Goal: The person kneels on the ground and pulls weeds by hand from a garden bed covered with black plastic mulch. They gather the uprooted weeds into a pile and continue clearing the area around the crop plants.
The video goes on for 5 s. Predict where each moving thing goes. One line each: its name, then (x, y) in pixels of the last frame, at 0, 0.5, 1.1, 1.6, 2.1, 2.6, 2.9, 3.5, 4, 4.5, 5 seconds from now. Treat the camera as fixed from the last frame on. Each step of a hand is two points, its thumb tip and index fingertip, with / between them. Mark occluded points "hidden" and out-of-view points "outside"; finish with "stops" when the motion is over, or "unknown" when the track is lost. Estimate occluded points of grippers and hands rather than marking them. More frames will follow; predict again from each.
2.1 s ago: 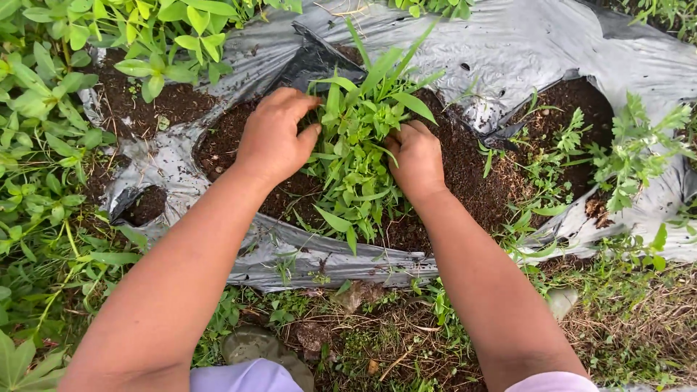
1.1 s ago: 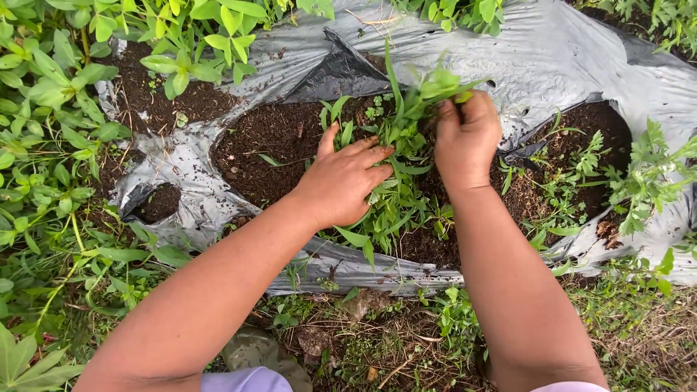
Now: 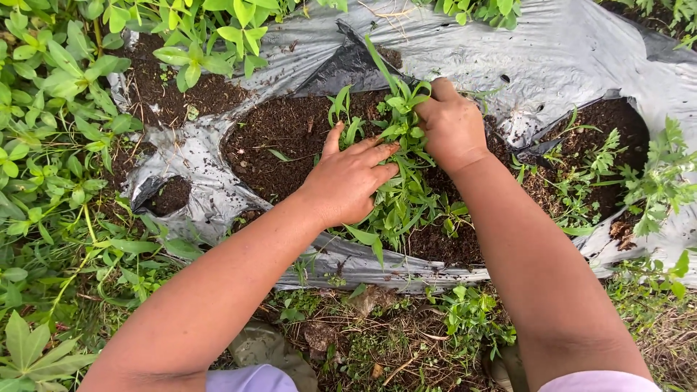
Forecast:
bunch of grassy green weeds: (407, 105) (396, 104) (403, 108) (418, 120) (433, 114) (402, 131) (409, 130) (409, 132) (461, 157) (510, 141) (496, 150)
small weed sprig with long blade leaves: (341, 109) (341, 109) (341, 109) (341, 109) (341, 109) (341, 109) (341, 109) (341, 109) (341, 109) (341, 109) (358, 145)
left hand: (365, 193)/(398, 169) (380, 190)/(399, 163) (382, 160)/(384, 126) (343, 127)/(348, 107) (379, 210)/(397, 180) (363, 204)/(376, 178) (367, 194)/(375, 165) (329, 139)/(336, 115) (330, 140)/(330, 117) (324, 148)/(330, 122) (351, 163)/(358, 139)
right hand: (423, 113)/(423, 109) (416, 114)/(416, 107) (414, 113)/(412, 107) (427, 113)/(422, 118) (436, 132)/(443, 124) (402, 161)/(401, 133) (408, 140)/(412, 126) (401, 147)/(405, 135) (441, 166)/(440, 166) (470, 143)/(473, 154) (449, 150)/(456, 156)

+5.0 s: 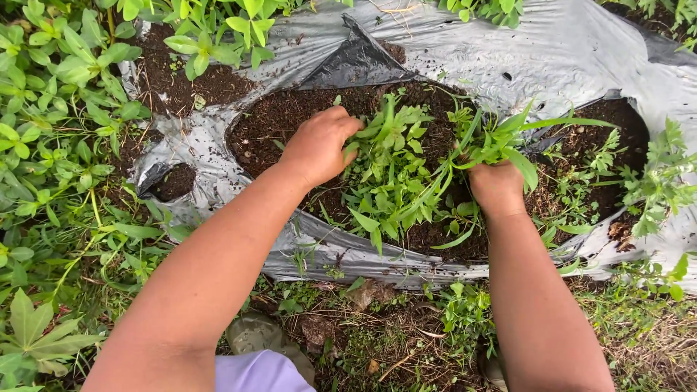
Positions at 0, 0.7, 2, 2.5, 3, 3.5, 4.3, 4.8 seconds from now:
bunch of grassy green weeds: (495, 147) (490, 147) (417, 129) (406, 113) (469, 102) (376, 143) (433, 118) (365, 127)
small weed sprig with long blade leaves: (359, 136) (366, 138) (328, 124) (321, 118) (317, 122) (324, 116) (315, 124) (309, 119)
left hand: (352, 155)/(359, 132) (348, 141)/(350, 145) (324, 136)/(324, 121) (324, 134)/(324, 121) (320, 136)/(321, 121) (320, 136)/(321, 122) (321, 131)/(321, 118) (313, 129)/(316, 116)
right hand: (449, 145)/(457, 152) (436, 151)/(449, 150) (393, 153)/(412, 133) (399, 134)/(414, 122) (429, 146)/(436, 123) (378, 161)/(387, 129) (402, 136)/(415, 125) (374, 142)/(383, 130)

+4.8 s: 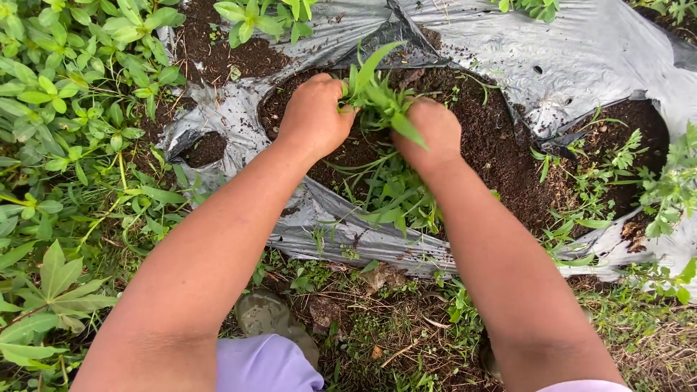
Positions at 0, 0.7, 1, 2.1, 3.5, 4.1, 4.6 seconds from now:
bunch of grassy green weeds: (392, 113) (409, 157) (412, 160) (397, 183) (380, 186) (505, 156) (416, 193)
small weed sprig with long blade leaves: (359, 87) (372, 109) (374, 109) (386, 119) (385, 112) (391, 141) (388, 124)
left hand: (345, 109)/(348, 96) (350, 127)/(356, 112) (354, 124)/(361, 112) (366, 134)/(369, 127) (363, 130)/(368, 123) (371, 156)/(383, 137) (394, 156)/(381, 159)
right hand: (399, 128)/(409, 118) (415, 176)/(418, 147) (419, 169)/(415, 162) (406, 203)/(405, 164) (404, 193)/(396, 176) (481, 172)/(483, 159) (436, 194)/(426, 184)

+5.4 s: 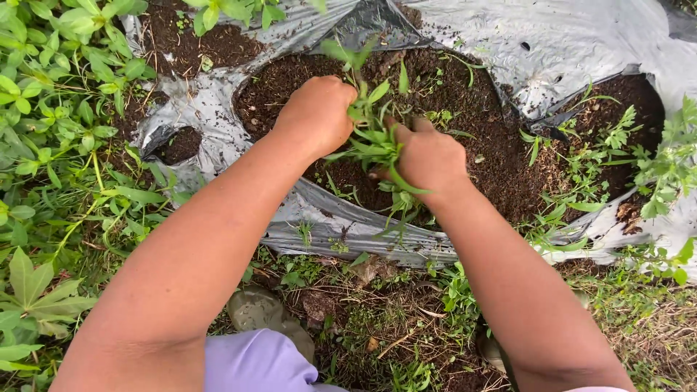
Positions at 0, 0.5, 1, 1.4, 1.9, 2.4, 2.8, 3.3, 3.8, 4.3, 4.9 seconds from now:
bunch of grassy green weeds: (383, 152) (388, 147) (369, 148) (437, 107) (421, 121) (405, 155) (427, 108) (416, 119) (460, 144) (434, 201) (401, 107)
small weed sprig with long blade leaves: (359, 94) (353, 89) (351, 97) (350, 100) (358, 97) (373, 113) (358, 82) (357, 84) (374, 101) (375, 99) (328, 72)
left hand: (346, 114)/(343, 119) (339, 113)/(333, 120) (332, 117)/(335, 119) (337, 113)/(338, 117) (350, 117)/(345, 112) (374, 139)/(367, 128) (364, 98)/(338, 100) (360, 103)/(334, 104) (376, 120)/(358, 117) (372, 121)/(352, 121) (335, 88)/(306, 96)
right hand: (391, 169)/(392, 132) (397, 154)/(397, 143) (384, 146)/(375, 133) (441, 105)/(441, 99) (441, 130)/(441, 120) (424, 166)/(404, 128) (428, 122)/(427, 98) (439, 126)/(427, 115) (469, 161)/(471, 153) (460, 196)/(436, 179) (400, 123)/(400, 98)

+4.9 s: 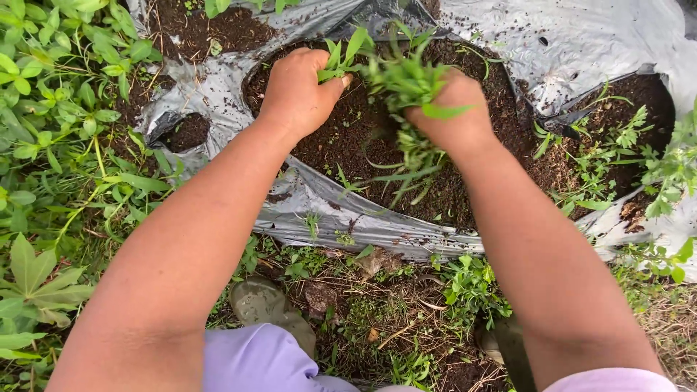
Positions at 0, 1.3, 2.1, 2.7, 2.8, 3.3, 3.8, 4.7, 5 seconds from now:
bunch of grassy green weeds: (414, 100) (335, 204) (399, 121) (376, 135) (380, 127) (394, 90) (433, 68) (454, 91) (405, 129)
small weed sprig with long blade leaves: (341, 61) (335, 66) (325, 68) (354, 71) (349, 69) (335, 57) (352, 60) hidden hidden
left hand: (347, 78)/(318, 85) (342, 87)/(312, 94) (332, 87)/(303, 97) (357, 92)/(331, 98) (357, 88)/(333, 96) (346, 77)/(323, 79) (366, 85)/(369, 73) (362, 108)/(367, 85) (370, 106)/(374, 85)
right hand: (412, 116)/(413, 91) (353, 189)/(344, 192) (418, 126)/(402, 111) (380, 152)/(393, 116) (407, 135)/(399, 121) (405, 101)/(403, 86) (414, 92)/(429, 75) (456, 106)/(458, 83) (428, 162)/(414, 113)

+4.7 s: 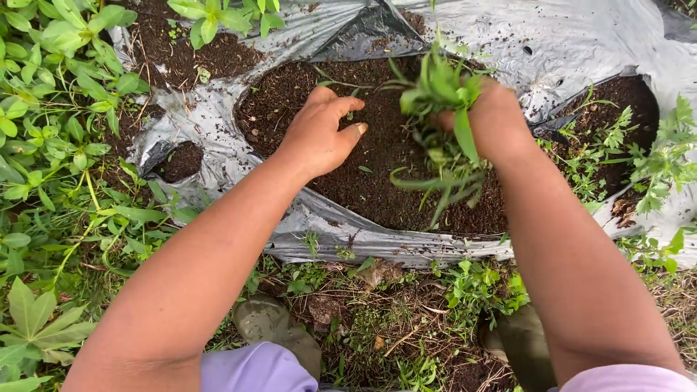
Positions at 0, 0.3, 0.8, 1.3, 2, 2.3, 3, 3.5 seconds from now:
bunch of grassy green weeds: (444, 107) (398, 145) (420, 136) (422, 136) (618, 201) (690, 251) (683, 272) (683, 272)
weed with pale lobed leaves: (664, 157) (664, 157) (664, 157) (664, 157) (664, 157) (664, 157) (676, 129) outside
left hand: (355, 127)/(358, 104) (362, 125)/(365, 103) (393, 88)/(398, 62) (376, 117)/(379, 92) (485, 163)/(479, 137) (566, 178)/(558, 153) (587, 184)/(574, 163) (601, 183)/(584, 160)
right hand: (447, 117)/(447, 94) (422, 173)/(406, 126) (452, 152)/(441, 135) (448, 148)/(439, 134) (616, 218)/(605, 198) (677, 284)/(669, 253) (582, 178)/(597, 176) (693, 182)/(694, 177)

